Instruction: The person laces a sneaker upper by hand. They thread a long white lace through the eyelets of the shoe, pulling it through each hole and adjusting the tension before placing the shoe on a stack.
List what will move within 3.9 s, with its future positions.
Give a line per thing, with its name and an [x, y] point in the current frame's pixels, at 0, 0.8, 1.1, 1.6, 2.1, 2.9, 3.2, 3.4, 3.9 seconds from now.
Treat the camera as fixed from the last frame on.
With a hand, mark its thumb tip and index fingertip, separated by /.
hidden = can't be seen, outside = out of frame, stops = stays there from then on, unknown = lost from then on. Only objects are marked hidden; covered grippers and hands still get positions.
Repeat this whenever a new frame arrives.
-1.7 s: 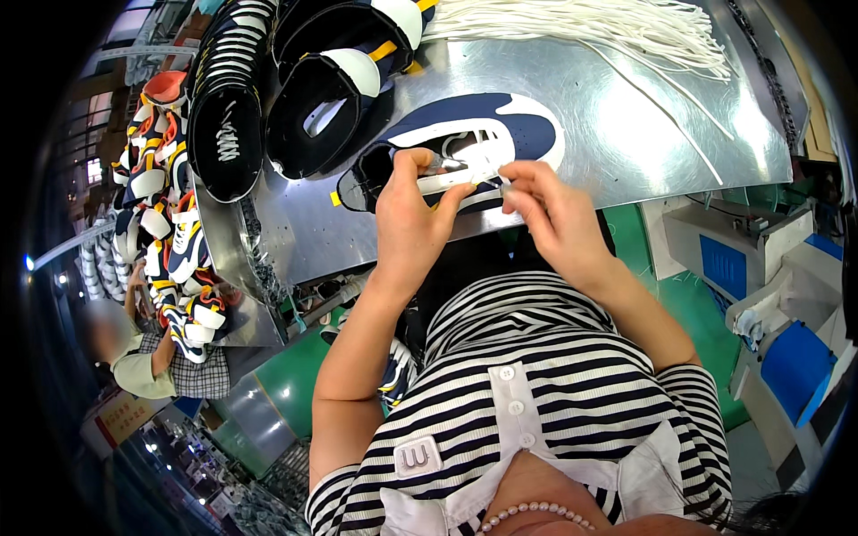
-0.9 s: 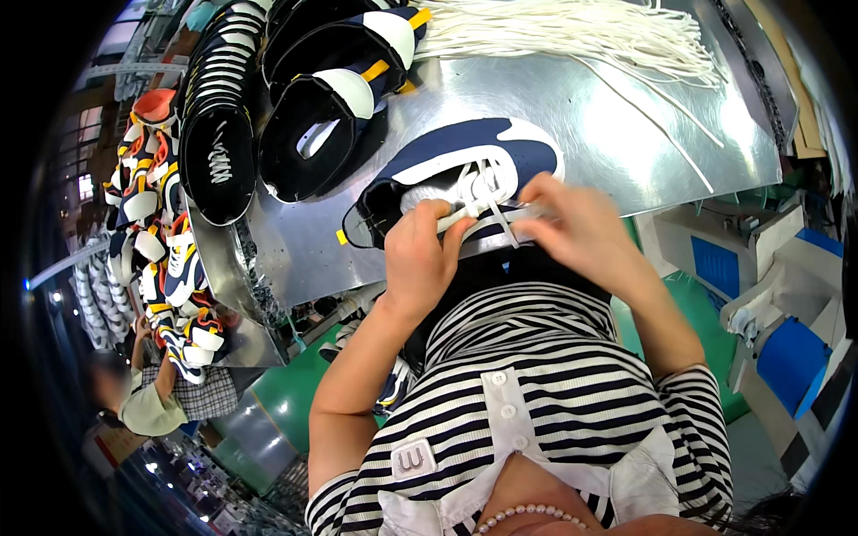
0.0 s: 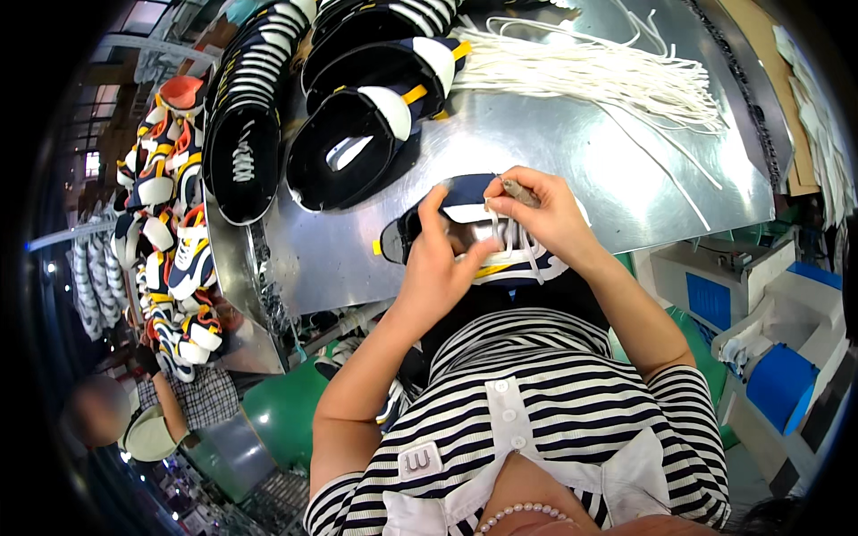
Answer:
navy and white sneaker upper: [483, 228] [486, 220] [490, 213] [499, 207] [487, 160] [484, 189] [484, 194] stops
white shoelace: [515, 237] [501, 240] [511, 232] [525, 215] [520, 187] [522, 191] stops
small lacing awl: [519, 193] hidden hidden [568, 233] [541, 316] [560, 194] [544, 176] [553, 177] hidden
left hand: [498, 246]/[449, 191] [482, 233]/[462, 209] [482, 221]/[461, 194] [488, 257]/[466, 214] [499, 206]/[489, 187] [498, 219]/[493, 201] [506, 228]/[496, 211] [509, 230]/[496, 214] [517, 225]/[499, 213]
right hand: [491, 205]/[490, 200] [507, 227]/[514, 208] [527, 221]/[532, 209] [546, 241]/[560, 229] [534, 320]/[531, 308] [536, 195]/[533, 182] [525, 176]/[524, 159] [530, 181]/[536, 153] [554, 194]/[562, 179]

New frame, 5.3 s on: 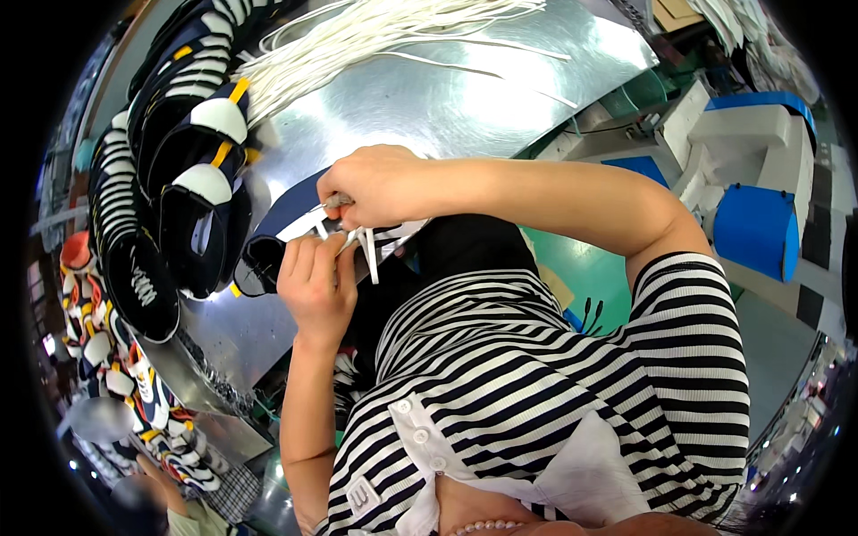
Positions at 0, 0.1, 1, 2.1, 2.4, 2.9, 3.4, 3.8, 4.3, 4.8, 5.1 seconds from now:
navy and white sneaker upper: [332, 225] [330, 215] [327, 233] [330, 229] [318, 227] [335, 221] [333, 202] [337, 205] [339, 209] [361, 253] [377, 277]
white shoelace: [365, 244] [366, 241] [342, 228] [363, 237] [347, 220] [337, 230] [343, 196] [366, 202] [367, 202] [389, 277] [411, 308]
small lacing awl: [338, 201] [333, 192] [341, 174] [358, 183] [362, 185] [360, 216] [359, 250] [366, 154] [397, 159] hidden hidden
left hand: [351, 245]/[345, 238] [350, 243]/[344, 236] [307, 223]/[295, 204] [332, 228]/[310, 203] [326, 219]/[281, 202] [339, 233]/[308, 204] [314, 199]/[302, 184] [329, 200]/[311, 186] [334, 201]/[313, 182] [338, 272]/[323, 226] [358, 301]/[344, 250]
right hand: [352, 220]/[339, 213] [341, 203]/[324, 195] [340, 222]/[342, 216] [352, 211]/[353, 195] [352, 199]/[344, 183] [350, 221]/[337, 218] [361, 266]/[342, 251] [363, 164]/[365, 156] [384, 172]/[384, 163] [424, 217]/[387, 219] [423, 259]/[397, 247]

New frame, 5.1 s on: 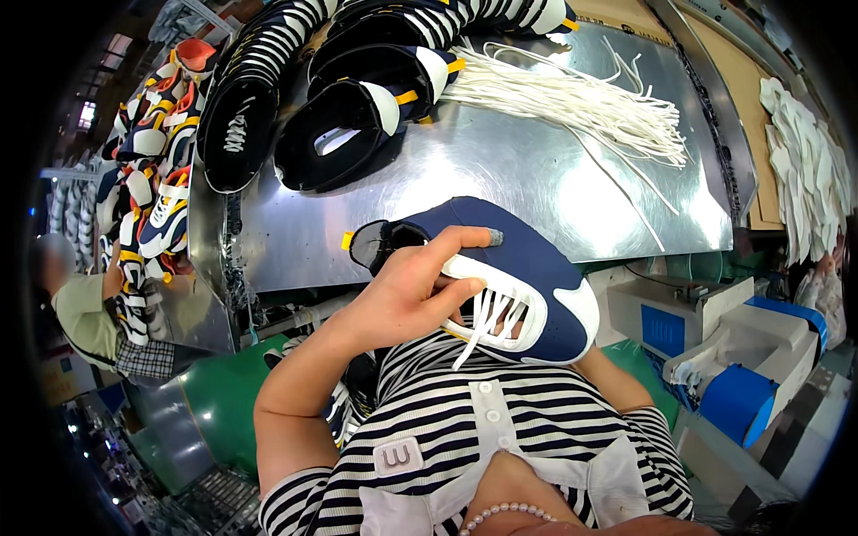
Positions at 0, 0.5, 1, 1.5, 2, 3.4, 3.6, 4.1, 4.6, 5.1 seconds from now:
navy and white sneaker upper: [483, 279] [479, 261] [490, 237] [495, 256] [495, 261] [493, 196] [492, 201] [484, 198] stops
white shoelace: [492, 316] [493, 285] [505, 263] [509, 283] [512, 287] [509, 212] [512, 210] [502, 199] stops
small lacing awl: hidden hidden hidden hidden hidden [509, 287] [534, 233] [529, 219] [528, 244] [535, 208]
left hand: [477, 284]/[488, 243] [473, 259]/[474, 219] [483, 232]/[485, 198] [490, 254]/[494, 219] [490, 260]/[492, 226] [486, 186]/[477, 159] [487, 205]/[479, 174] [492, 238]/[480, 213] [491, 225]/[480, 206] [489, 237]/[488, 217]
right hand: [514, 289]/[496, 269] [540, 260]/[519, 249] [548, 239]/[524, 228] [513, 308]/[507, 266] [528, 268]/[512, 252] [475, 296]/[479, 309] [503, 233]/[502, 238] [500, 215]/[508, 209] [512, 237]/[516, 236] [498, 224]/[505, 220]

